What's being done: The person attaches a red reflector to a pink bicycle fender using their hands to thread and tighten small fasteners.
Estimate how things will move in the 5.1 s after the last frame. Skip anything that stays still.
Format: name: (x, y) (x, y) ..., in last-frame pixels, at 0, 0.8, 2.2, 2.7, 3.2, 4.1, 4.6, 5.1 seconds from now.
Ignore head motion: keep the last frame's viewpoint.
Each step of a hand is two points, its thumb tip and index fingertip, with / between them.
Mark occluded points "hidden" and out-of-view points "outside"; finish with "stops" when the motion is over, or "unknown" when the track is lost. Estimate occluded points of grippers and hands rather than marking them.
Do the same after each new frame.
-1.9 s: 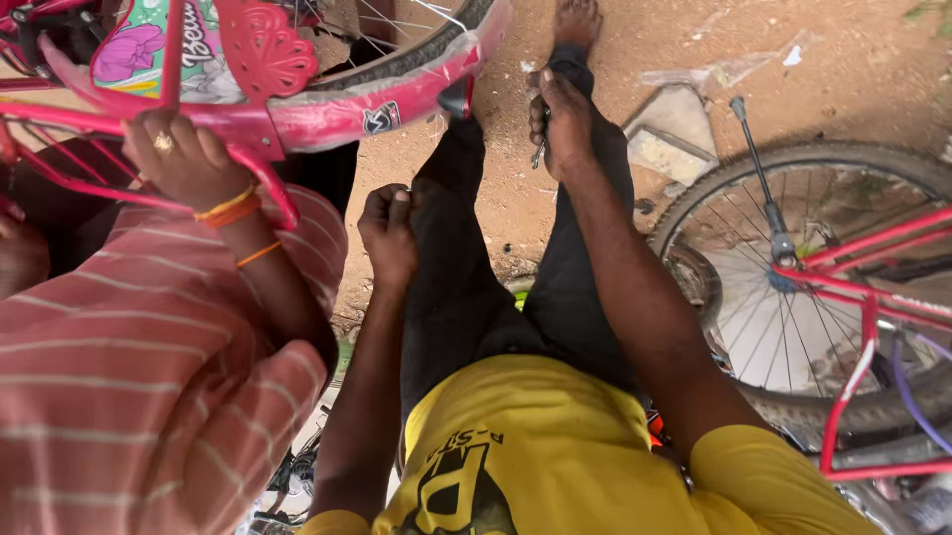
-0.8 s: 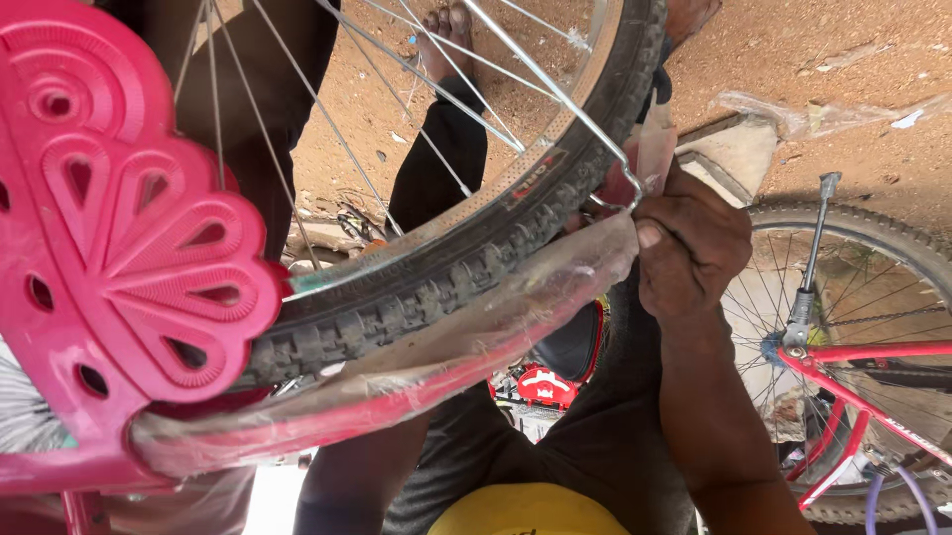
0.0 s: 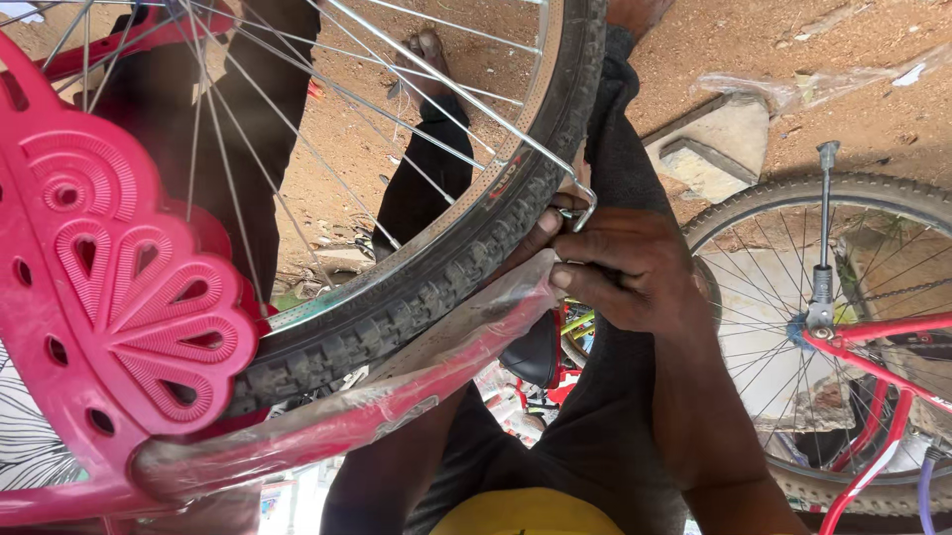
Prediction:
pink plastic-wrapped bicycle fender: (399, 379) (409, 378) (417, 395) (397, 341) (423, 345) (388, 291) (408, 285) (422, 281)
small silver wrench: hidden hidden hidden hidden (591, 225) (552, 208) (570, 223) (577, 226)
left hand: (535, 238)/(542, 216) (556, 231)/(564, 221) (564, 267)/(559, 255) (565, 256)/(567, 233) (557, 250)/(563, 220) (508, 233)/(524, 189) (497, 264)/(512, 195) (515, 258)/(535, 189)
right hand: (559, 278)/(561, 251) (562, 292)/(553, 249) (607, 225)/(602, 212) (595, 161)/(528, 144) (627, 176)/(592, 170) (605, 167)/(563, 135) (620, 173)/(585, 148) (621, 181)/(587, 158)

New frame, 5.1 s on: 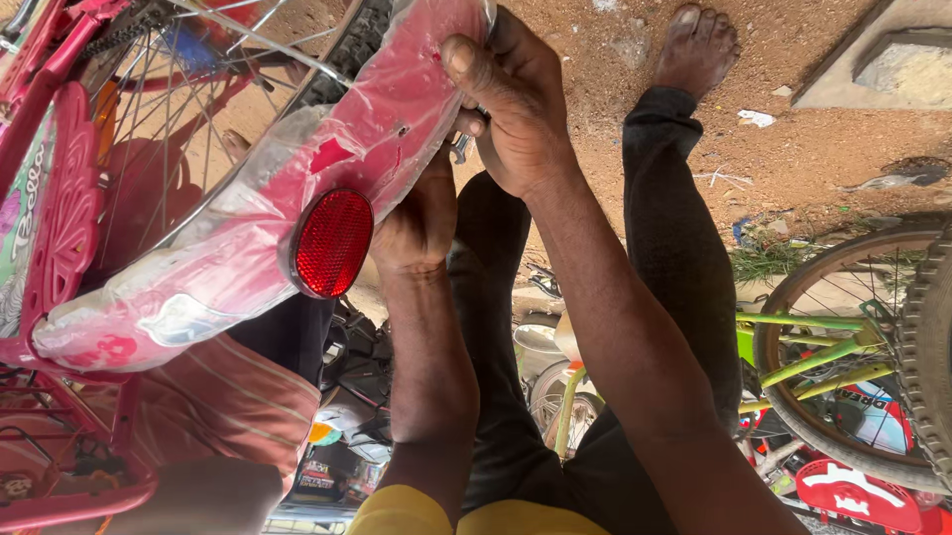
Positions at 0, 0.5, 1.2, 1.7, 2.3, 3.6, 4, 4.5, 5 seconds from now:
left hand: (344, 179)/(399, 109) (348, 175)/(422, 115) (365, 169)/(395, 123) (355, 171)/(387, 118) (357, 178)/(387, 134) (358, 180)/(395, 130) (376, 181)/(395, 127) (389, 171)/(406, 127) (381, 169)/(393, 124)
right hand: (471, 57)/(452, 53) (474, 67)/(453, 53) (491, 61)/(462, 53) (498, 54)/(475, 65) (493, 56)/(466, 66) (511, 45)/(476, 54) (507, 59)/(473, 60) (501, 88)/(476, 79) (472, 77)/(456, 66)

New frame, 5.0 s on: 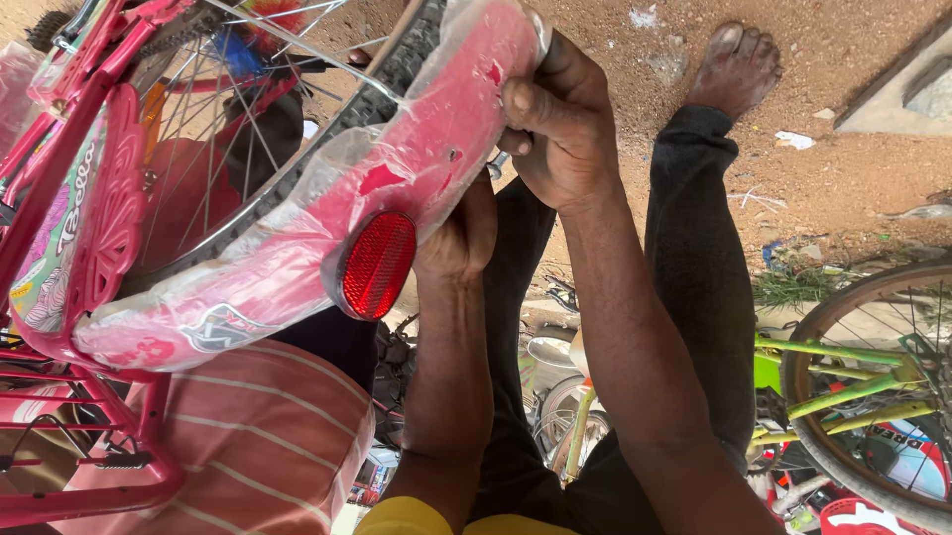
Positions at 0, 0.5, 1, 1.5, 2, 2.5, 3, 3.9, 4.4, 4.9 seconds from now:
small silver wrench: (498, 162) (508, 168) (507, 170) (498, 162) (507, 141) (498, 141) hidden hidden hidden (505, 134)
left hand: (422, 180)/(435, 135) (401, 189)/(428, 135) (405, 180)/(433, 133) (394, 193)/(423, 135) (386, 198)/(442, 128) (397, 167)/(449, 108) (408, 162)/(463, 106) (403, 169)/(439, 133) (397, 172)/(428, 144) (404, 173)/(430, 147)
right hand: (523, 93)/(506, 82) (525, 101)/(512, 79) (542, 87)/(521, 90) (551, 52)/(511, 58) (537, 45)/(507, 56) (533, 43)/(498, 43) (538, 45)/(503, 51) (542, 48)/(513, 60) (537, 50)/(504, 50) (538, 51)/(512, 66)

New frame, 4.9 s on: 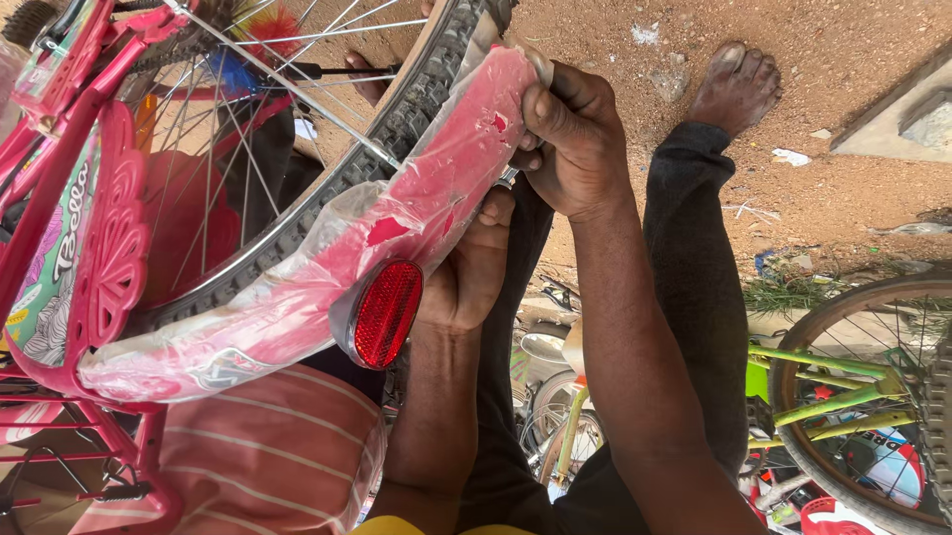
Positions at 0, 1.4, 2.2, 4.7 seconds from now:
pink plastic-wrapped bicycle fender: (342, 265) (318, 276) (365, 290) (473, 169)
small silver wrench: (509, 175) hidden hidden (732, 234)
left hand: (407, 216)/(433, 189) (397, 229)/(424, 163) (399, 195)/(423, 165) (502, 256)/(449, 222)
right hand: (544, 96)/(517, 107) (483, 141)/(428, 70) unknown

